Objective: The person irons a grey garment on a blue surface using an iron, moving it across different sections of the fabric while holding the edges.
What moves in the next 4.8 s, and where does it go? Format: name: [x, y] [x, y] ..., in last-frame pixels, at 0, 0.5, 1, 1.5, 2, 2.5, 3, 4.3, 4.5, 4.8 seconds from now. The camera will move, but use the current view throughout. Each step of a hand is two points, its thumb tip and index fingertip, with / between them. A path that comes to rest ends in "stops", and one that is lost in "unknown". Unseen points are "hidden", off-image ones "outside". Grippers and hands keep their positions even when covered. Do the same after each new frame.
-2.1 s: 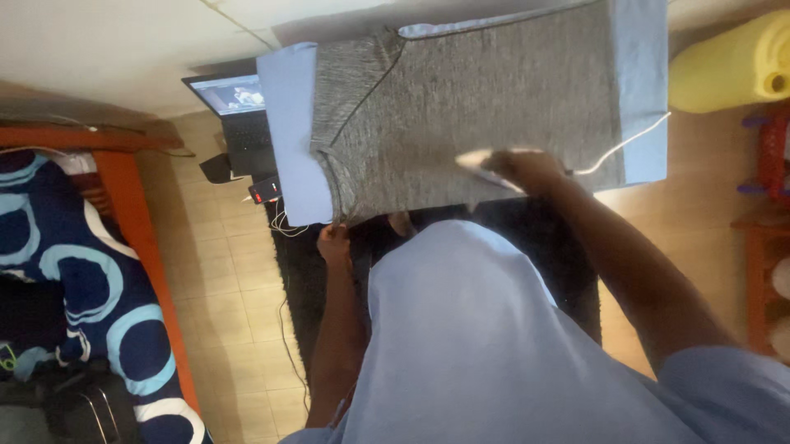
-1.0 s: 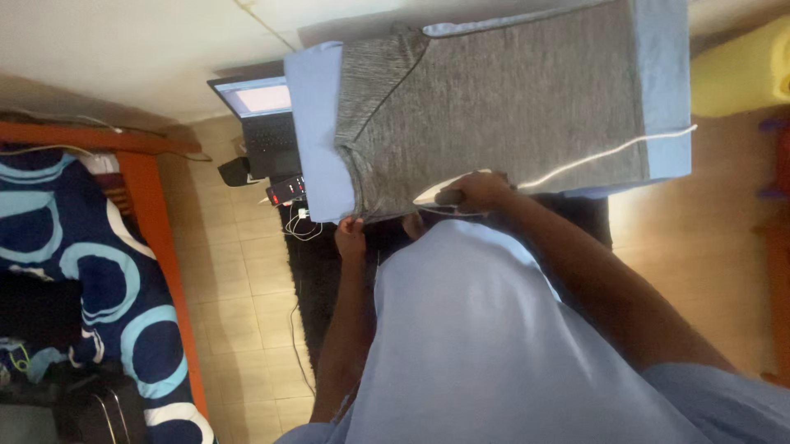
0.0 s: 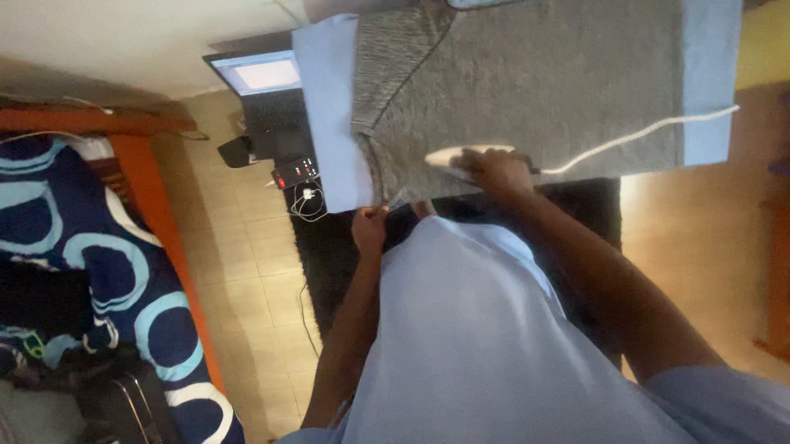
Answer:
white clothes iron: [475, 163] [436, 116] [400, 112] [396, 112] [401, 89] [407, 53] [428, 110] [507, 73] [513, 102] [520, 119]
grey heathered T-shirt: [518, 89] [527, 93] [527, 90] [526, 103] stops
left hand: [386, 207]/[374, 212] [375, 204]/[376, 216] [368, 203]/[371, 220] [395, 163]/[382, 155] [395, 166]/[366, 142] [395, 166]/[369, 142] [396, 168]/[369, 138] [403, 167]/[376, 140] [406, 161]/[377, 137] [443, 206]/[422, 172]
right hand: [468, 192]/[459, 167] [438, 122]/[436, 105] [398, 116]/[391, 112] [388, 127]/[387, 107] [392, 104]/[384, 81] [403, 59]/[402, 42] [416, 115]/[410, 106] [506, 73]/[495, 60] [516, 108]/[513, 95] [526, 115]/[521, 99]

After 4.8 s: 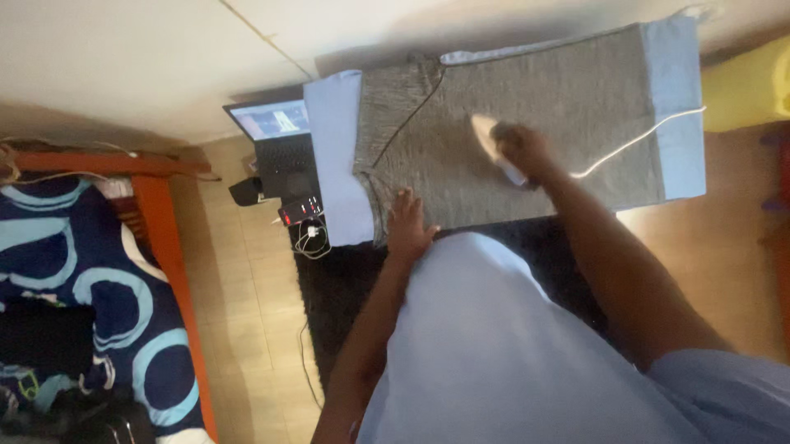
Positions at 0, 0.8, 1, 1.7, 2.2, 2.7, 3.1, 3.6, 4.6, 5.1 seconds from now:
white clothes iron: [501, 148] [516, 186] [534, 187] [576, 86] [582, 147] [622, 167] [652, 169] [552, 157] [641, 150] [788, 101]
left hand: [436, 228]/[416, 197] [419, 232]/[405, 208] [429, 225]/[408, 206] [461, 223]/[425, 202] [464, 220]/[424, 202] [468, 223]/[427, 204] [465, 224]/[430, 207] [457, 230]/[433, 208] [452, 224]/[428, 210] [449, 225]/[429, 212]
right hand: [506, 144]/[502, 131] [523, 185]/[522, 168] [533, 196]/[529, 174] [581, 81]/[587, 79] [586, 150]/[593, 143] [620, 164]/[634, 164] [664, 152]/[658, 164] [556, 154]/[566, 151] [639, 158]/[648, 156] [769, 107]/[776, 88]

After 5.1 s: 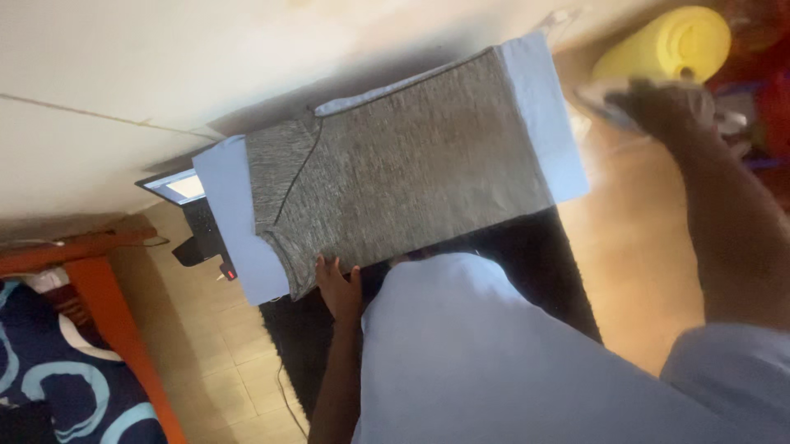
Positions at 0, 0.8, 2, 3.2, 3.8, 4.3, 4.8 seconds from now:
white clothes iron: [627, 106] [495, 85] [495, 84] [507, 102] [454, 169] [460, 171] [517, 173]
right hand: [611, 115]/[617, 94] [495, 71]/[494, 76] [490, 85]/[506, 75] [504, 90]/[516, 87] [454, 161]/[455, 151] [458, 198]/[467, 161] [521, 163]/[535, 162]

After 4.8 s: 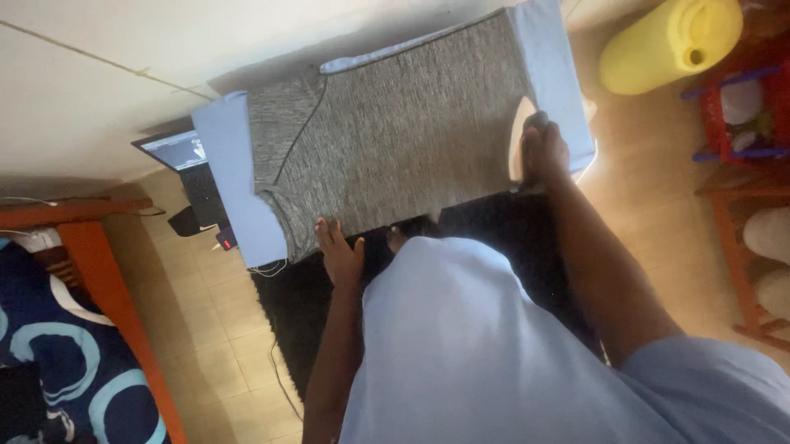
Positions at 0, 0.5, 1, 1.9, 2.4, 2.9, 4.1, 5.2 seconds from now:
white clothes iron: [527, 141] [532, 162] [532, 171] [528, 187] [497, 205] [464, 179] [538, 154] [475, 52]
left hand: [361, 239]/[335, 221] [361, 238]/[333, 220] [361, 241]/[334, 221] [362, 241]/[335, 221] [365, 237]/[335, 221] [365, 236]/[335, 221] [362, 240]/[335, 225] [349, 247]/[326, 239]
right hand: [532, 130]/[546, 131] [530, 163]/[534, 155] [534, 169]/[550, 166] [529, 183]/[542, 185] [495, 209]/[504, 194] [466, 186]/[469, 174] [544, 153]/[557, 153] [470, 47]/[482, 45]

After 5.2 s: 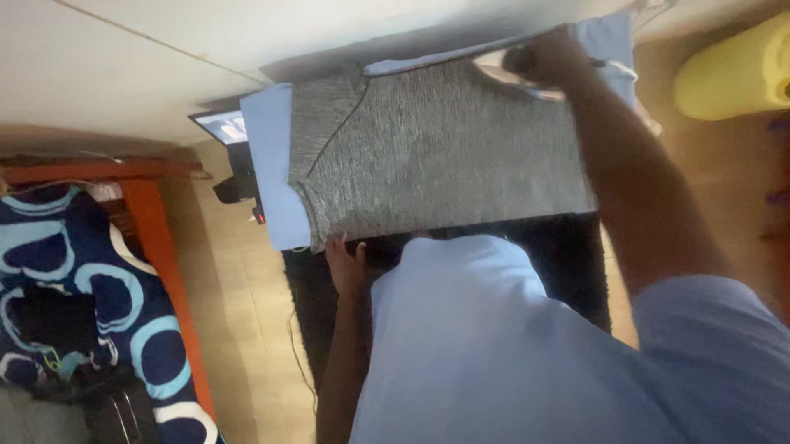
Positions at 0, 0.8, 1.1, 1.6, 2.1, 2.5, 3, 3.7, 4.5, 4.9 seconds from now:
white clothes iron: [518, 72] [501, 142] [496, 142] [450, 175] [400, 201] [377, 209] [364, 214] [366, 218] [364, 160] [357, 151]
grey heathered T-shirt: [441, 148] [441, 148] [441, 148] [429, 136] [421, 146] [421, 142] [420, 150] [422, 144] [420, 130] [420, 125]
left hand: [363, 245]/[344, 233] [371, 256]/[365, 255] [344, 238]/[338, 238] [329, 232]/[320, 233] [329, 243]/[323, 234] [330, 237]/[329, 239] [328, 238]/[326, 237] [328, 240]/[325, 240] [318, 243]/[319, 246] [300, 198]/[299, 202]
right hand: [513, 67]/[527, 65] [491, 147]/[511, 147] [484, 141]/[502, 140] [445, 186]/[453, 176] [390, 208]/[400, 203] [379, 228]/[360, 218] [364, 225]/[353, 215] [369, 229]/[359, 226] [367, 171]/[357, 165] [363, 165]/[358, 154]

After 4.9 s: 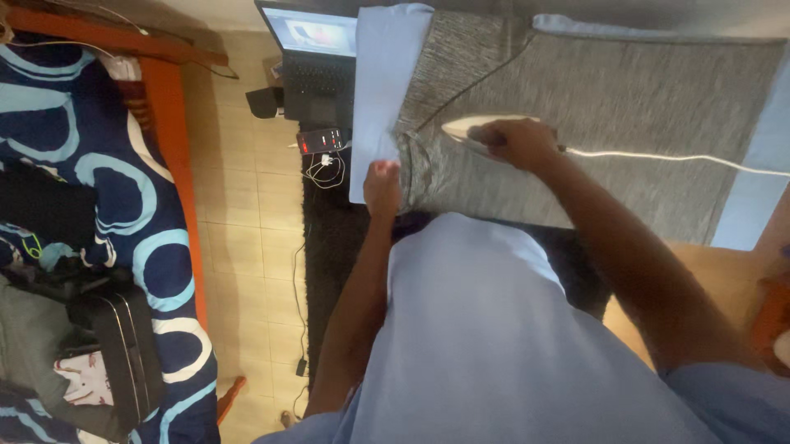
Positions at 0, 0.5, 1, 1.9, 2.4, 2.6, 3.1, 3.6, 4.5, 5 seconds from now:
white clothes iron: [489, 134] [473, 135] [446, 137] [474, 58] [477, 149] [494, 133] [509, 154] [539, 184] [588, 172] [542, 156]
grey heathered T-shirt: [583, 131] [574, 131] [569, 137] [570, 130] [564, 131] [567, 137] stops
left hand: [394, 165]/[386, 167] [397, 130]/[388, 136] [392, 139]/[388, 143] [385, 132]/[383, 136] [387, 131]/[384, 138] [386, 135]/[377, 134] [449, 186]/[434, 150] [450, 198]/[443, 151] [446, 209]/[439, 159] [453, 196]/[451, 161]
right hand: [492, 154]/[486, 137] [471, 154]/[462, 140] [443, 155]/[442, 138] [478, 73]/[481, 59] [472, 158]/[468, 140] [495, 139]/[500, 125] [508, 162]/[515, 144] [535, 187]/[535, 175] [591, 177]/[596, 164] [533, 157]/[531, 140]

